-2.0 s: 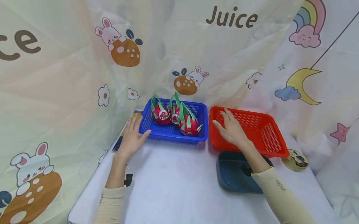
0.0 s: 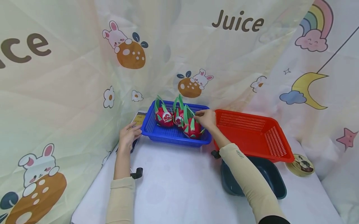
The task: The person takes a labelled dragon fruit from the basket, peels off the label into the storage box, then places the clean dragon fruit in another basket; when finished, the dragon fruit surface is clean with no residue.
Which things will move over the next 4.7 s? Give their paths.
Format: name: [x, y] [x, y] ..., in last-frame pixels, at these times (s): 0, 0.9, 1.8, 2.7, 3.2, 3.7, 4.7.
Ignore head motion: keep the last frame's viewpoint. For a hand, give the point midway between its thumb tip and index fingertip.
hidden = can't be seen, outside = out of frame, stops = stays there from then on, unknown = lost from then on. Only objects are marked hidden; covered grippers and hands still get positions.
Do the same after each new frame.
red dragon fruit: [192, 128] [193, 124] [194, 129] [194, 164] [194, 172] [192, 171] [191, 174]
left hand: [138, 126] [138, 126] [139, 127] [139, 126] [140, 126] [142, 125] [166, 141]
right hand: [196, 115] [205, 114] [211, 116] [205, 146] [203, 156] stops

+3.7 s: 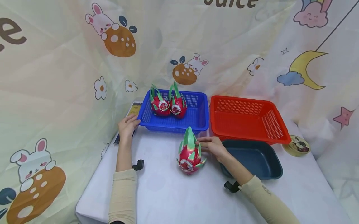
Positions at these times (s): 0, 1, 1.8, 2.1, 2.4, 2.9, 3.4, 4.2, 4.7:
red dragon fruit: [190, 159] [189, 163] [189, 163] [188, 165] [189, 165] [193, 167] [194, 165] [197, 163] [195, 162]
round red and white label: [186, 166] [186, 166] [186, 166] [186, 166] [186, 166] [192, 174] [193, 174] [196, 172] [198, 169]
left hand: [137, 117] [163, 132] [185, 137] [187, 138] [189, 136] [193, 138] [194, 136] [197, 138] [193, 141]
right hand: [198, 142] [199, 144] [200, 154] [197, 161] [197, 166] [197, 172] [195, 172] [200, 165] [203, 161]

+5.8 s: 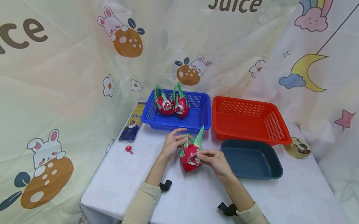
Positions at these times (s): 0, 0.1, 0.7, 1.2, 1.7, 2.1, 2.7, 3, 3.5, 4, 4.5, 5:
red dragon fruit: [190, 158] [190, 158] [190, 159] [190, 159] [190, 159] [189, 159] [189, 159] [189, 159] [189, 160] [189, 160] [187, 162] [200, 151]
round red and white label: [194, 159] [194, 160] [211, 150] [225, 146] [230, 149] [230, 153] stops
right hand: [199, 155] [200, 154] [217, 146] [231, 140] [236, 143] [236, 147] [237, 149] [238, 148] [222, 144] [200, 142] [202, 144] [212, 136]

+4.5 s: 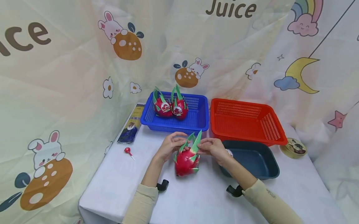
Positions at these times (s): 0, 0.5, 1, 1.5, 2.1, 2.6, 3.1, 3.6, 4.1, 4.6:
red dragon fruit: [186, 162] [199, 151] [222, 120] [225, 107] [225, 110] stops
left hand: [187, 138] [188, 133] [199, 131] [208, 132] [209, 131] [208, 131] [201, 131] [176, 131] [168, 129] [167, 130]
right hand: [200, 145] [210, 136] [237, 104] [239, 92] [230, 98] [227, 99] [216, 94] [194, 94] [185, 95] [182, 96]

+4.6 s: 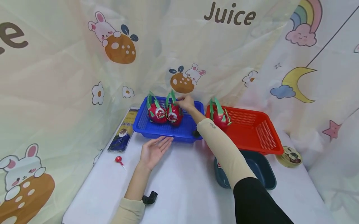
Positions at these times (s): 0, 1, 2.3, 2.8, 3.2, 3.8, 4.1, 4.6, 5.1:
red dragon fruit: [174, 114] [177, 116] [188, 149] [185, 164] stops
round red and white label: [172, 117] [172, 117] [172, 117] [172, 117] [172, 117] [172, 117] [172, 117] [187, 169] [188, 169]
left hand: [162, 137] [162, 137] [163, 136] [163, 137] [164, 137] [173, 140] [176, 140] [181, 141] [182, 144]
right hand: [177, 101] [180, 101] [198, 131] [193, 144] [194, 144] [200, 147] [197, 157] [193, 166] [194, 165]

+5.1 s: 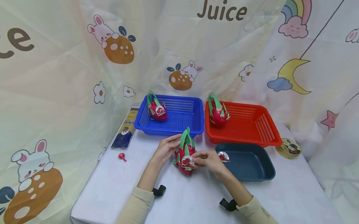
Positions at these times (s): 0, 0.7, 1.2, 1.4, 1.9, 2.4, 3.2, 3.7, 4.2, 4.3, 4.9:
round red and white label: [188, 162] [190, 156] [211, 150] [217, 152] [232, 152] [235, 156] [235, 157] stops
right hand: [193, 159] [197, 155] [217, 147] [225, 148] [238, 147] [242, 151] [244, 155] [245, 154] [240, 154] [236, 153] [204, 144]

